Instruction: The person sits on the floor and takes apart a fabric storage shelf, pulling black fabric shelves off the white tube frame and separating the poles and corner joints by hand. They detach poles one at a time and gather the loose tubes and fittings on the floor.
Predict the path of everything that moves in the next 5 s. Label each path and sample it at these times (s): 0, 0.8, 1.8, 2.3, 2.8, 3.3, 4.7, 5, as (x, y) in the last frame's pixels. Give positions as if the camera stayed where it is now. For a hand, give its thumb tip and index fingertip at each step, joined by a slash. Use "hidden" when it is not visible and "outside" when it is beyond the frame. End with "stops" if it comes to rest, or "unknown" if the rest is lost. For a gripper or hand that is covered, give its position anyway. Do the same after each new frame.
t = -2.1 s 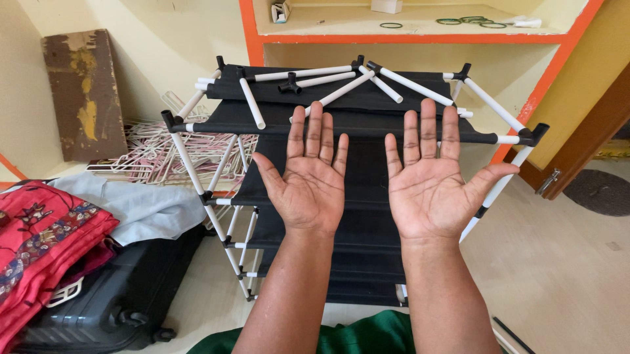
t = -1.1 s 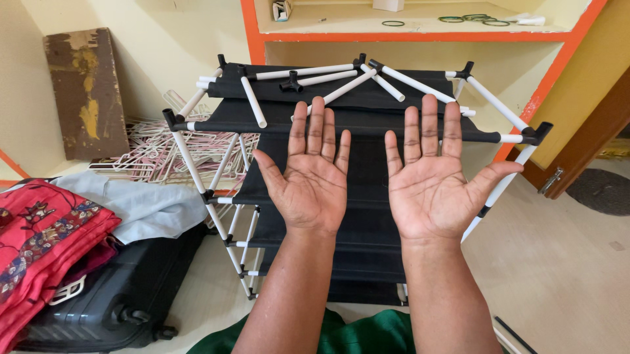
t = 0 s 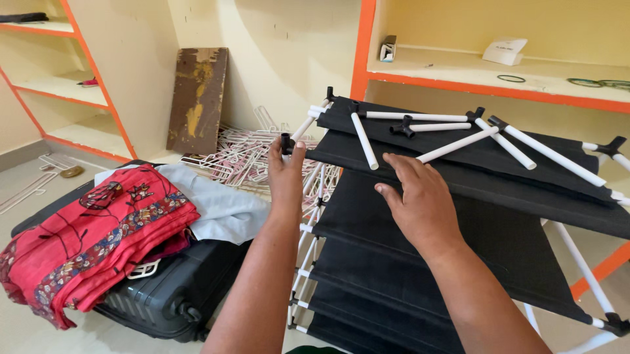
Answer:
U-shaped white tube piece with black joints: (415, 117) (405, 120) (474, 80) outside outside outside hidden hidden
L-shaped white tube piece with black joint: (508, 129) (465, 146) (586, 127) outside outside outside hidden hidden
short white tube with black connector: (433, 127) (433, 127) (433, 127) (433, 127) hidden hidden (437, 84) (489, 102)
folded black fabric shelf with white rods: (458, 149) (458, 149) (458, 149) (458, 149) hidden hidden (481, 120) (560, 143)
left hand: (300, 145)/(283, 137) (369, 143)/(337, 111) (395, 113)/(389, 104) outside outside outside (426, 127)/(428, 87) (468, 154)/(474, 112)
right hand: (375, 184)/(387, 153) (444, 142)/(466, 108) (570, 136)/(585, 107) outside outside outside (548, 147)/(549, 112) outside

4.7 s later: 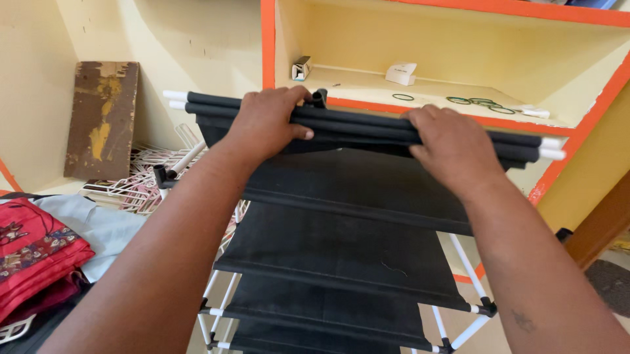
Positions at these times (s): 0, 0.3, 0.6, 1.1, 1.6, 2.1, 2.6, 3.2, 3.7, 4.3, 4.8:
short white tube with black connector: (319, 97) (356, 110) (436, 196) (471, 202) outside outside outside hidden hidden hidden hidden
folded black fabric shelf with white rods: (359, 128) (409, 143) (438, 244) (460, 344) outside outside outside hidden hidden hidden hidden
black fabric shelf with white rods: (359, 182) (359, 182) (359, 182) (359, 182) (359, 182) (359, 182) (359, 182) (359, 182) (288, 159) stops
left hand: (311, 137)/(308, 100) (334, 160)/(336, 120) (403, 259)/(415, 191) (487, 253)/(492, 229) outside outside outside (388, 266)/(391, 241) (480, 256)/(476, 246) (492, 256)/(463, 255) (498, 248)/(478, 235)
right hand: (413, 149)/(408, 118) (501, 179)/(492, 132) (500, 282)/(491, 240) outside outside outside outside (542, 244)/(530, 231) (499, 258)/(480, 257) (519, 265)/(486, 268) (554, 266)/(520, 270)

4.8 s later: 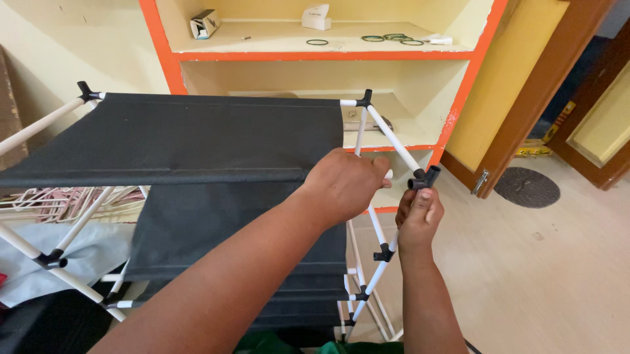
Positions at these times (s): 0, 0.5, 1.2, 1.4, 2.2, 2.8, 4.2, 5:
black fabric shelf with white rods: (202, 138) (218, 143) (274, 145) (292, 144) (315, 154) (311, 160) (335, 176) (306, 208)
left hand: (385, 184)/(369, 177) (321, 201)/(333, 171) (26, 202)/(30, 192) (47, 213)/(49, 205) outside (114, 190)/(100, 168) (123, 122)/(117, 112) (235, 176)/(230, 172)
right hand: (432, 191)/(412, 200) (435, 197)/(432, 192) (154, 201)/(140, 182) (67, 212)/(50, 193) (121, 236)/(128, 224) (170, 251)/(155, 240) (136, 179)/(129, 174) (373, 120)/(370, 90)

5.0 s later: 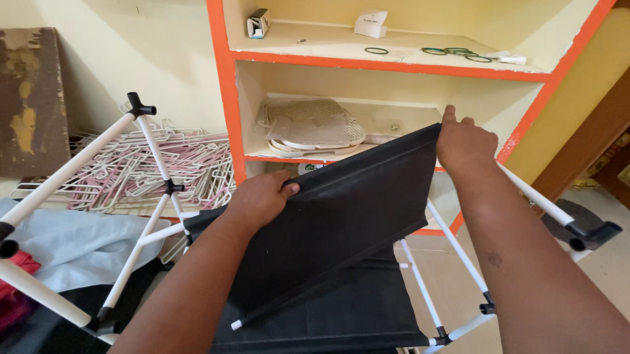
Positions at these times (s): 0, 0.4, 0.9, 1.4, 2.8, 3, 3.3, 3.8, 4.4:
black fabric shelf with white rods: (340, 216) (326, 233) (319, 302) outside hidden hidden hidden hidden hidden
black fabric shelf with white rods: (379, 254) (379, 254) (379, 254) (379, 254) (379, 254) (379, 254) (379, 254) (296, 230) (312, 226)
left hand: (295, 189)/(286, 183) (285, 218)/(280, 220) (269, 272)/(256, 253) (341, 313)/(332, 283) (280, 308)/(276, 289) (228, 269)/(221, 254) (199, 243)/(188, 225) (231, 245)/(222, 217) (291, 216)/(284, 214)
right hand: (453, 140)/(451, 105) (459, 127)/(463, 101) (481, 221)/(511, 200) outside unknown

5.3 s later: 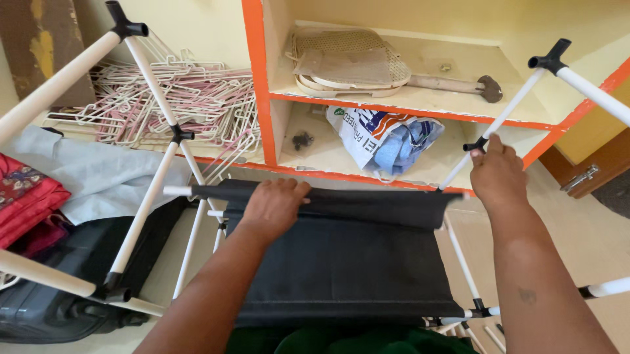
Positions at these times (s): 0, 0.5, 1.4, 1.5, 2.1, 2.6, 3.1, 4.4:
black fabric shelf with white rods: (330, 206) (358, 244) (498, 339) (516, 344) outside hidden hidden hidden
white tube side frame with black corner joints: (54, 87) (54, 87) (54, 87) (54, 87) (54, 87) (54, 87) (90, 102) (52, 103)
left hand: (302, 200)/(300, 192) (303, 230)/(299, 201) (499, 347)/(493, 331) outside/(516, 351) (364, 322)/(371, 303) (13, 310)/(47, 265) (145, 272)/(137, 252) (141, 273)/(135, 262)
right hand: (473, 151)/(487, 136) (398, 247)/(405, 225) outside outside outside (411, 283)/(407, 268) (23, 279)/(51, 270) outside/(38, 283)

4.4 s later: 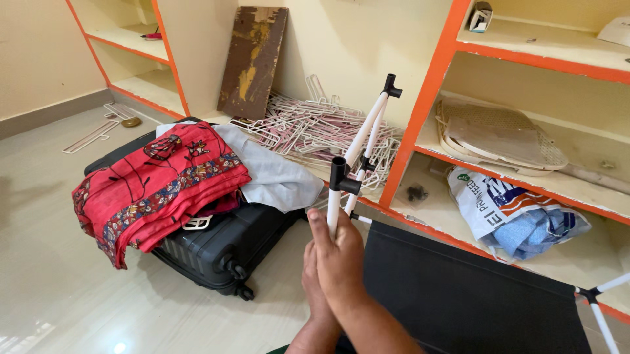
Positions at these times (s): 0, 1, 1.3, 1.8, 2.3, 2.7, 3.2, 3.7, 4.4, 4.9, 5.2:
white tube side frame with black corner joints: (365, 130) (368, 135) (366, 143) (391, 169) (430, 178) (453, 165) (444, 163) (474, 160) (424, 162) (437, 154) (481, 149)
left hand: (335, 255)/(332, 245) (318, 246)/(325, 221) (368, 187)/(362, 164) (374, 188)/(369, 167) (375, 191)/(369, 174) (365, 195)/(365, 177) (379, 191)/(372, 171) (369, 195)/(369, 176) (368, 205)/(369, 172) (362, 200)/(373, 170) (360, 202)/(373, 168)
right hand: (311, 215)/(317, 234) (390, 213)/(362, 229) (370, 156)/(371, 142) (371, 129)/(370, 150) (372, 133)/(370, 152) (364, 135)/(370, 152) (383, 131)/(378, 148) (370, 132)/(376, 149) (380, 130)/(378, 137) (384, 128)/(381, 138) (382, 117)/(385, 136)

